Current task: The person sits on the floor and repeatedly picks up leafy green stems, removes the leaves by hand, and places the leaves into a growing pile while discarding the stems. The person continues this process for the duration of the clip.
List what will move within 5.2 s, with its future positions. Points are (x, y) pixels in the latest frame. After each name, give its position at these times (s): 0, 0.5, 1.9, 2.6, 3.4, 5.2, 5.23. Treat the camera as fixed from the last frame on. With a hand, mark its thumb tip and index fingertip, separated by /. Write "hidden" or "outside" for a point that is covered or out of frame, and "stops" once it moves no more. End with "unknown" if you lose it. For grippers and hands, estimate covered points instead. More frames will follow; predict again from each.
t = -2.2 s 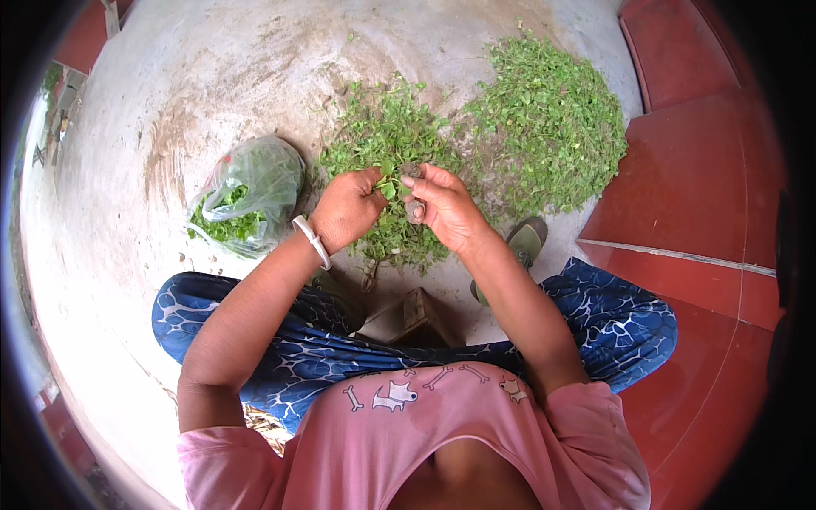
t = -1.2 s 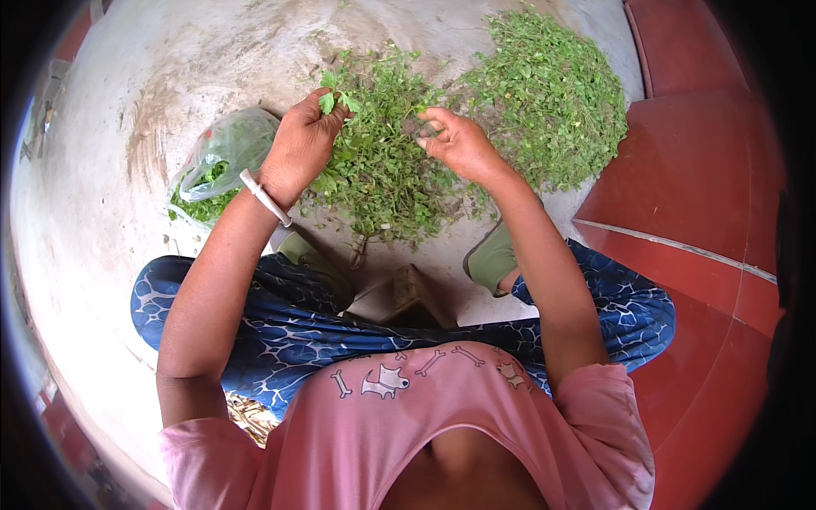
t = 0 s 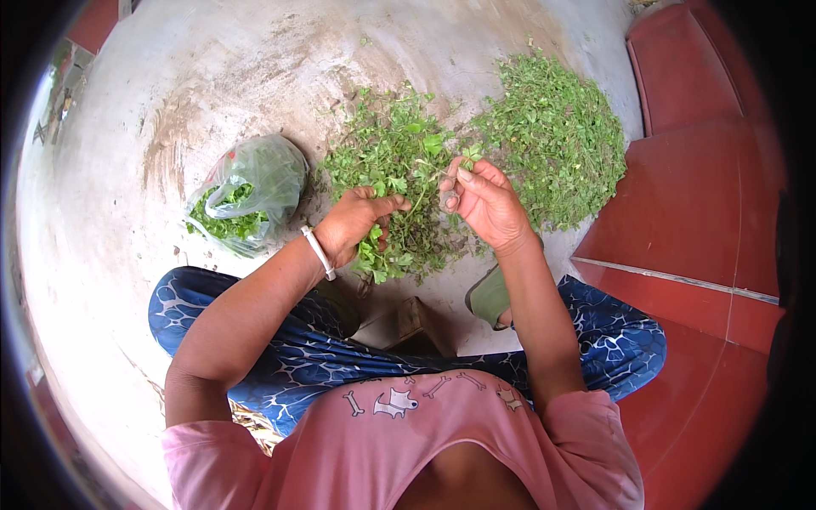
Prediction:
bunch of leafy green stems: (376, 249) (384, 231) (376, 168) (379, 221) (333, 166) (358, 203) (358, 202)
leafy green sprig: (433, 172) (410, 166) hidden hidden hidden hidden hidden
left hand: (401, 195)/(404, 207) (395, 171)/(409, 179) (383, 168)/(381, 158) (401, 208)/(402, 206) (348, 169)/(342, 176) (372, 197)/(368, 205) (372, 195)/(368, 204)
right hand: (466, 171)/(454, 168) (422, 190)/(410, 183) (435, 182)/(430, 186) (421, 190)/(418, 194) (400, 179)/(400, 171) (449, 182)/(458, 181) (446, 183)/(454, 182)

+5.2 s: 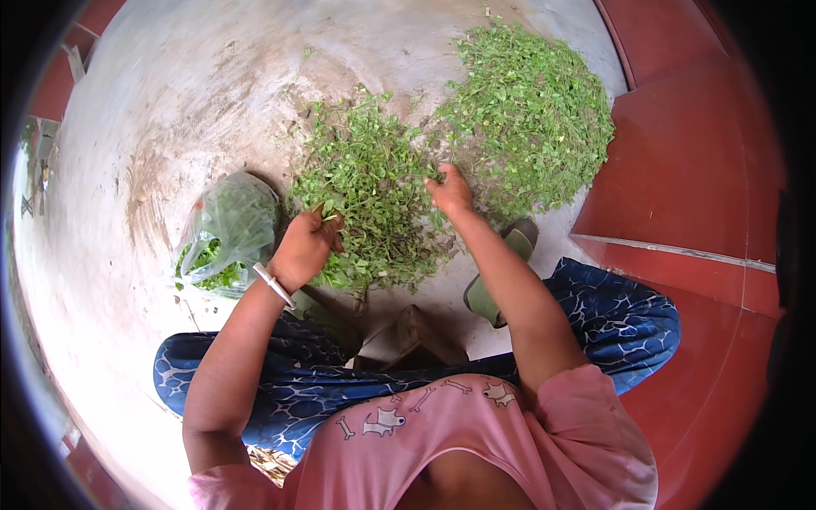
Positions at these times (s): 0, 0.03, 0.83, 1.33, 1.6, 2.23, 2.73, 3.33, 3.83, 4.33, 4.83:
small green sprig: hidden hidden (405, 192) (383, 203) (390, 206) (376, 205) (356, 212) (359, 208) hidden hidden hidden
left hand: (341, 221)/(339, 229) (340, 218)/(338, 227) (338, 198)/(334, 207) (348, 211)/(348, 214) (349, 211)/(350, 209) (361, 220)/(364, 221) (340, 218)/(342, 218) (335, 214)/(338, 217) (335, 221)/(335, 229) (340, 222)/(341, 227) (343, 233)/(343, 238)
right hand: (427, 179)/(437, 175) (424, 179)/(433, 176) (403, 194)/(398, 194) (382, 208)/(370, 203) (392, 212)/(379, 206) (385, 203)/(373, 193) (355, 220)/(354, 216) (354, 214)/(351, 211) (480, 165)/(499, 144) (419, 169)/(422, 145) (495, 137)/(498, 118)

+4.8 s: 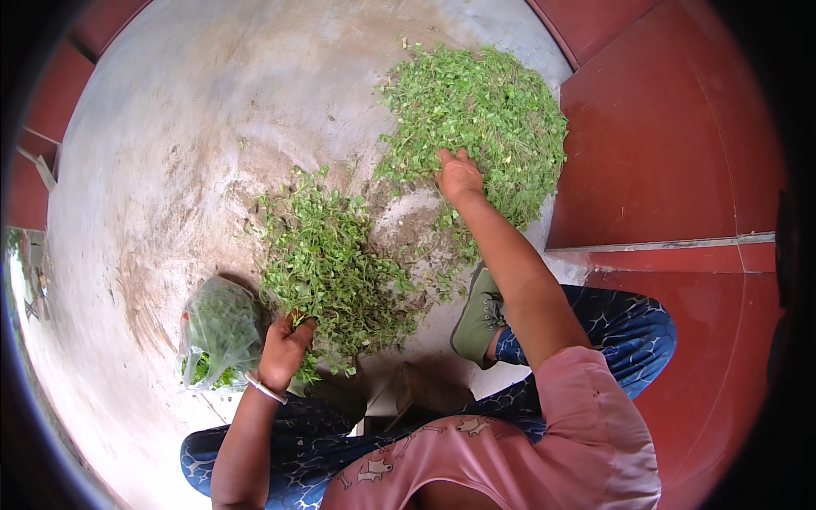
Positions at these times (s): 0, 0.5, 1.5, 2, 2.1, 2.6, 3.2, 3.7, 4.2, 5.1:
bunch of leafy green stems: (301, 337) (309, 313) (266, 345) (285, 340) (288, 335) (293, 335) (299, 329) (293, 330) (305, 308) (345, 337)
clump of leafy greens: (441, 158) (429, 185) (423, 234) (430, 249) hidden hidden hidden hidden hidden hidden
thin green sprig: hidden hidden hidden hidden hidden hidden hidden (439, 190) (404, 192) (355, 328)
left hand: (311, 323)/(313, 327) (322, 307)/(323, 308) (264, 308)/(263, 315) (295, 304)/(292, 299) (298, 301)/(297, 296) (303, 304)/(303, 302) (307, 301)/(308, 299) (304, 311)/(306, 316) (316, 295)/(312, 288) (332, 346)/(328, 324)
right hand: (443, 177)/(442, 155) (440, 196)/(436, 184) (439, 209)/(433, 207) (460, 212)/(459, 203) (455, 218)/(451, 209) (449, 211)/(448, 196) (445, 204)/(445, 194) (445, 207)/(443, 198) (417, 205)/(414, 207) (352, 321)/(350, 324)

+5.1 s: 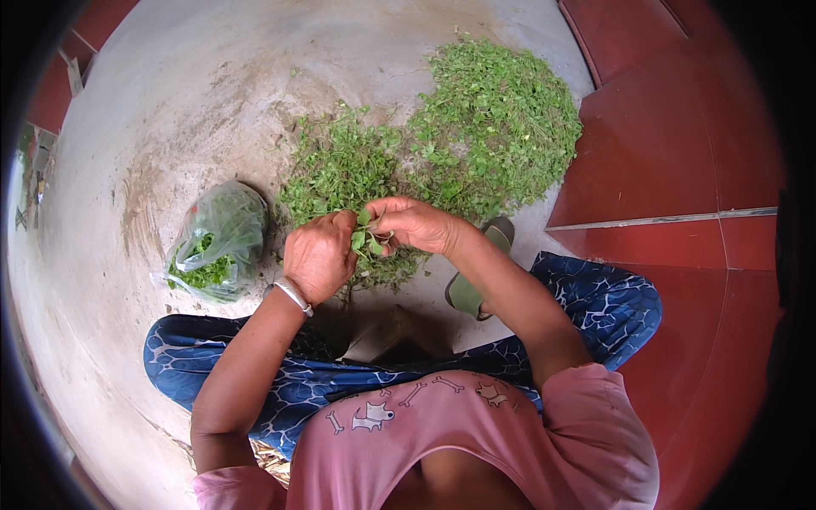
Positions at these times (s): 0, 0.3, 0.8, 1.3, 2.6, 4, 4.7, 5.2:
bunch of leafy green stems: (361, 240) (298, 194) (305, 195) (312, 199) (335, 237) (325, 259) (327, 245) (322, 216)
long-stemmed green sprig: hidden hidden hidden (450, 155) (425, 214) (389, 243) (411, 204) (373, 227)
left hand: (345, 247)/(348, 222) (308, 201)/(313, 190) (313, 199)/(320, 201) (334, 195)/(326, 201) (359, 209)/(358, 219) (354, 206)/(358, 233) (359, 224)/(353, 223) (335, 185)/(343, 192)
right hand: (372, 224)/(368, 229) (379, 239)/(377, 232) (446, 200)/(441, 191) (458, 158)/(460, 163) (412, 200)/(408, 206) (375, 202)/(361, 209) (420, 151)/(410, 156) (372, 200)/(377, 206)

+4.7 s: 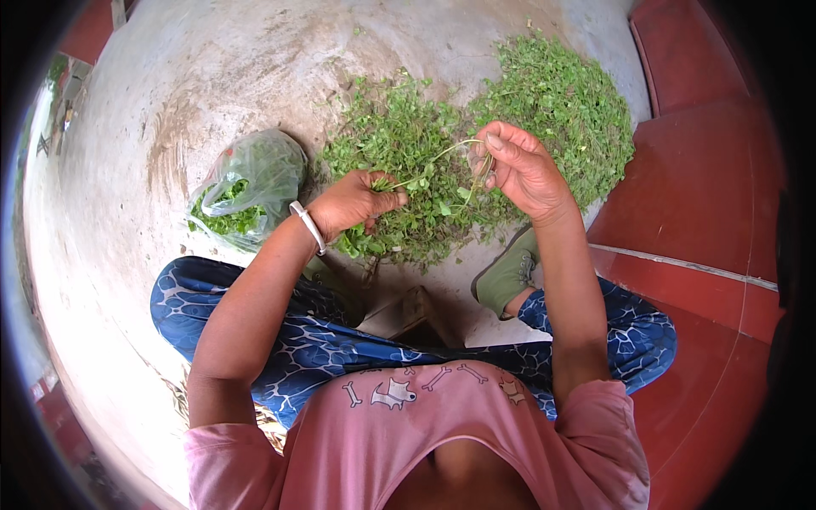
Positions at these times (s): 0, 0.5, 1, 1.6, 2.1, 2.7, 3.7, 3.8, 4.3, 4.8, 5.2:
bunch of leafy green stems: (370, 213) (371, 182) (391, 199) (358, 150) (357, 148) (413, 202) (387, 156) (358, 145) (350, 169) (379, 166) (407, 206)
long-stemmed green sprig: (472, 189) (424, 204) hidden hidden hidden hidden hidden hidden hidden hidden hidden
thin green sprig: hidden hidden hidden hidden (457, 204) (423, 199) hidden hidden hidden hidden hidden
small green sprig: hidden hidden hidden hidden hidden hidden hidden hidden (462, 209) (452, 191) (423, 204)
left hand: (409, 197)/(400, 195) (392, 153)/(397, 161) (408, 191)/(408, 189) (364, 154)/(363, 164) (367, 148)/(366, 150) (406, 210)/(411, 184) (389, 171)/(384, 154) (371, 157)/(370, 151) (358, 136)/(364, 147) (387, 174)/(384, 164) (391, 211)/(406, 182)
right hand: (492, 137)/(479, 139) (429, 175)/(432, 183) (413, 176)/(419, 185) (450, 160)/(456, 146) (471, 211)/(473, 206) (438, 210)/(439, 211) (427, 220)/(424, 220) (426, 234)/(424, 227) (471, 211)/(473, 205) (459, 187)/(459, 189) (426, 200)/(421, 203)

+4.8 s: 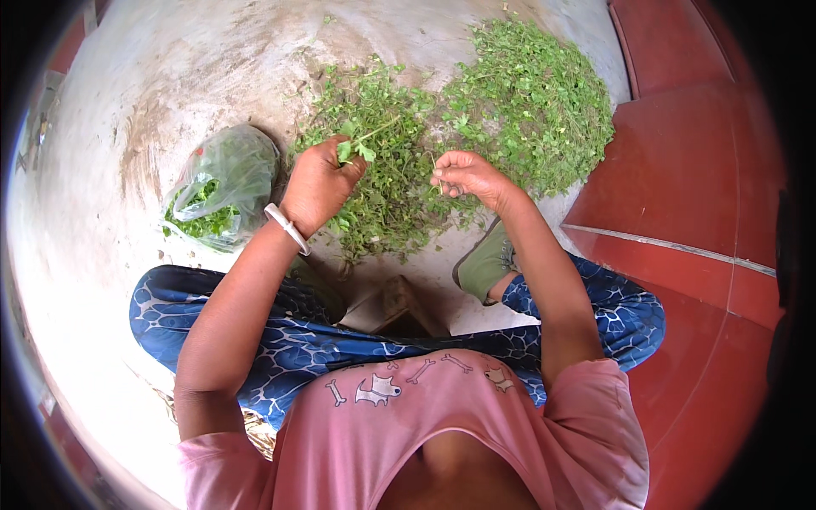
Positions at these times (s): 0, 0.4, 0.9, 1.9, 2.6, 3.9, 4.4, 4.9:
bunch of leafy green stems: (353, 156) (384, 195) (368, 181) (366, 184) (369, 202) (323, 160) (319, 162) (355, 200)
small green sprig: (430, 177) (401, 193) hidden hidden hidden hidden hidden hidden
pale-stemmed leafy sprig: hidden hidden hidden hidden hidden hidden (447, 188) (435, 143)
left hand: (361, 163)/(359, 154) (368, 202)/(382, 171) (366, 185)/(360, 172) (373, 193)/(366, 192) (353, 209)/(361, 194) (338, 134)/(347, 139) (343, 133)/(346, 139) (380, 174)/(383, 174)
right hand: (436, 173)/(437, 175) (404, 188)/(398, 192) (398, 186)/(394, 194) (388, 185)/(384, 198) (385, 197)/(389, 207) (477, 176)/(476, 164) (454, 185)/(454, 186) (444, 140)/(436, 141)

